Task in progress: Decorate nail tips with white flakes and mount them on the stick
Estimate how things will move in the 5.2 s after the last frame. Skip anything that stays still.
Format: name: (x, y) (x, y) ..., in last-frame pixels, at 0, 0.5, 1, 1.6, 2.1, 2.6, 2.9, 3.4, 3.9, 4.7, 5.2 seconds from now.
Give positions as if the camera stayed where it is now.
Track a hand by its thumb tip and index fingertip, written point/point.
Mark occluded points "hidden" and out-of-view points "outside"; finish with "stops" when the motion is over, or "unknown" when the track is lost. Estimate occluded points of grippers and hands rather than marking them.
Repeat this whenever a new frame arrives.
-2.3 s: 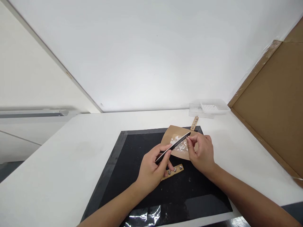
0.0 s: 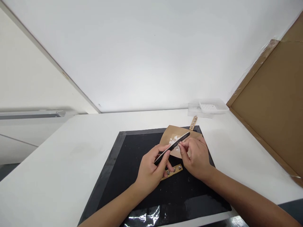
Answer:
black nail file: (172, 147) (172, 146) (171, 147) (154, 133) (146, 134) (153, 139) (153, 138) (154, 134) stops
small clear nail tip: (179, 143) (186, 136) (188, 134) (189, 133) (187, 136) (186, 136) (186, 136) (185, 137) stops
left hand: (170, 151)/(172, 146) (171, 151)/(172, 146) (170, 151)/(171, 147) (151, 138)/(149, 134) (145, 136)/(144, 135) (148, 135)/(149, 133) (154, 140)/(160, 129) (158, 144)/(162, 136) (163, 145)/(165, 146) (163, 147)/(171, 142) (162, 150)/(166, 149)
right hand: (183, 142)/(185, 148) (187, 138)/(188, 142) (189, 135)/(190, 140) (191, 135)/(191, 140) (189, 137)/(191, 142) (189, 137)/(190, 141) (189, 139)/(189, 140) (188, 138)/(187, 142) (186, 140)/(186, 143) stops

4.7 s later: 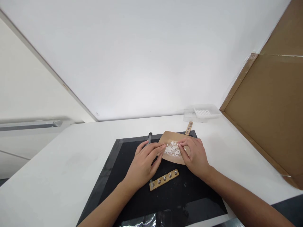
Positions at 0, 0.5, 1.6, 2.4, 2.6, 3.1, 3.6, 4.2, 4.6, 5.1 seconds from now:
small clear nail tip: (178, 143) (178, 144) (175, 148) (168, 159) stops
left hand: (159, 153)/(167, 148) (158, 156)/(162, 155) (161, 159)/(162, 161) (163, 159)/(168, 158) (163, 159)/(169, 159) (162, 160)/(169, 158) (163, 159)/(169, 157) (162, 157)/(166, 158) (163, 157)/(167, 157) (165, 160)/(169, 157)
right hand: (181, 145)/(181, 148) (181, 145)/(181, 148) (178, 149)/(180, 153) (170, 159)/(173, 161) (170, 160)/(173, 161) (170, 161)/(173, 162) (170, 159)/(173, 161) (171, 159)/(174, 163) (172, 159)/(175, 165) (175, 157)/(175, 164)

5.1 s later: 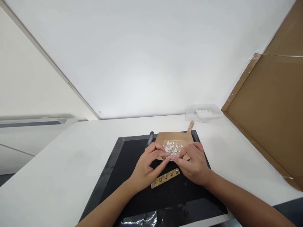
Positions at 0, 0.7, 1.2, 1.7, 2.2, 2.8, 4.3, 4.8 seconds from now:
left hand: (166, 158)/(171, 156) (168, 159)/(170, 158) (167, 158)/(170, 157) (166, 158)/(169, 160) (166, 158)/(169, 155) (164, 159)/(168, 158) (153, 147)/(153, 145) (139, 138)/(130, 134)

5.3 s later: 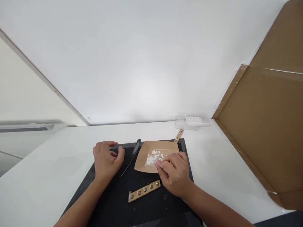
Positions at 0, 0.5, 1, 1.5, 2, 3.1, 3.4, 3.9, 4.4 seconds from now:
black nail file: (133, 157) (133, 157) (133, 157) (129, 159) (125, 150) (141, 172) (140, 175) (142, 173) (143, 172)
small clear nail tip: (156, 164) (159, 158) (164, 153) (167, 150) (165, 154) (165, 155) (165, 155) (162, 158) (162, 158)
left hand: (120, 147)/(117, 147) (134, 153)/(129, 154) (132, 158)/(130, 158) (130, 159)/(130, 158) (126, 152)/(126, 152) (145, 170)/(148, 165) (145, 173)/(149, 168) (145, 172)/(149, 167) (145, 172)/(148, 169)
right hand: (159, 162)/(161, 167) (162, 158)/(163, 163) (166, 154)/(164, 156) (170, 151)/(167, 152) (167, 153)/(166, 155) (166, 156)/(167, 161) (167, 156)/(168, 161) (165, 159)/(166, 163) (164, 159)/(165, 164)

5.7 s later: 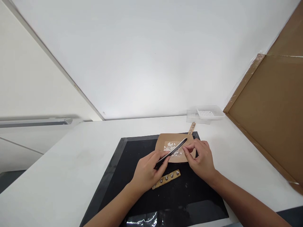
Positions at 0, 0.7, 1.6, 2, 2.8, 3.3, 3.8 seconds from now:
black nail file: (172, 152) (172, 151) (165, 147) (144, 140) (150, 140) stops
small clear nail tip: (183, 148) (181, 148) (181, 148) (180, 149) (177, 154) (173, 161) (172, 168)
left hand: (166, 158)/(169, 154) (166, 158)/(169, 154) (162, 152)/(162, 147) (142, 143)/(142, 143) (161, 155)/(170, 150) (168, 162)/(174, 162) (167, 167)/(172, 166)
right hand: (185, 147)/(188, 152) (184, 148)/(186, 153) (184, 148)/(186, 153) (184, 149)/(186, 153) (180, 155)/(182, 159) (173, 164)/(176, 168) (170, 177)/(174, 168)

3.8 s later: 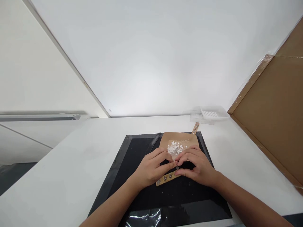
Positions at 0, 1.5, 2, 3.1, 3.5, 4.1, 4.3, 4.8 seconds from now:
left hand: (172, 164)/(177, 164) (160, 150)/(163, 150) (162, 151)/(166, 151) (163, 152)/(167, 151) stops
right hand: (174, 175)/(179, 166) (162, 188)/(166, 175) (159, 186)/(166, 174) (159, 186)/(166, 175) (159, 186)/(166, 175) (159, 186)/(166, 175) (159, 186)/(166, 175) (159, 189)/(166, 175)

